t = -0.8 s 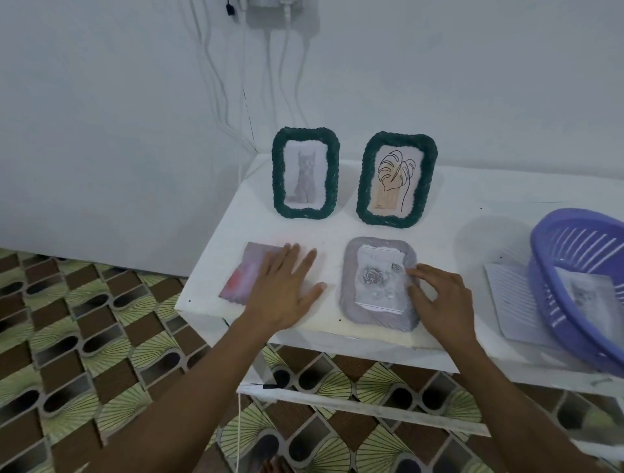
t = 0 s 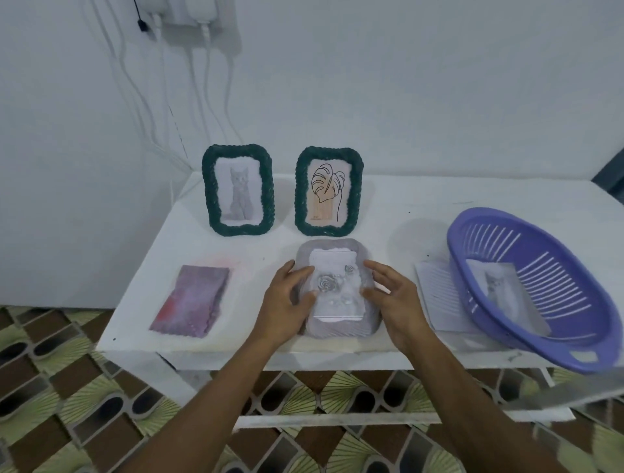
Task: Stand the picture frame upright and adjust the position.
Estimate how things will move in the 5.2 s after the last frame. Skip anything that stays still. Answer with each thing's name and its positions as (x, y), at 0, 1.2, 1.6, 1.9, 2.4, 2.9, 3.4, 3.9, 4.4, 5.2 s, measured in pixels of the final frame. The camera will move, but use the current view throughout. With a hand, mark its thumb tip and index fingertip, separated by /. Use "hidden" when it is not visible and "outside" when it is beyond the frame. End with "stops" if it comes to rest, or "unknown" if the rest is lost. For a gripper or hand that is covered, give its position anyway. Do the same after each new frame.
gray picture frame with rose drawing: (334, 288) (415, 197) stops
stack of white paper prints: (441, 295) (441, 295) (441, 295) (441, 295) (441, 295) (441, 295) (452, 292) (416, 252) (496, 253) (545, 247)
purple plastic basket: (531, 286) (531, 286) (531, 286) (531, 286) (531, 286) (553, 284) (582, 290) (568, 292) stops
left hand: (313, 291)/(313, 267) (388, 209)/(413, 183) (389, 206)/(413, 181) (388, 210)/(413, 187) (433, 283)/(429, 250) (448, 303)/(436, 244) (441, 300)/(448, 283) (413, 263)/(411, 240) (479, 268)/(511, 238) (539, 243)/(552, 191)
right hand: (359, 291)/(363, 263) (453, 199)/(443, 177) (447, 193)/(439, 172) (445, 195)/(439, 173) (457, 234)/(452, 216) (476, 282)/(467, 252) (495, 282)/(493, 253) (486, 262)/(494, 226) (524, 249)/(534, 236) (586, 235)/(591, 214)

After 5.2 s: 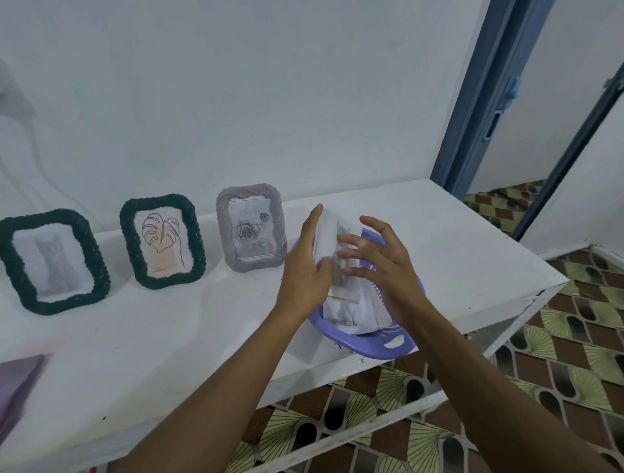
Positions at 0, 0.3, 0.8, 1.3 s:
stack of white paper prints: (336, 256) (343, 255) (349, 289) (346, 298)
left hand: (328, 254)/(321, 207) (327, 259)/(332, 229) (306, 282)/(301, 258) (302, 282)/(295, 258)
right hand: (356, 240)/(360, 220) (360, 253)/(358, 238) (358, 279)/(352, 269) (356, 297)/(349, 277)

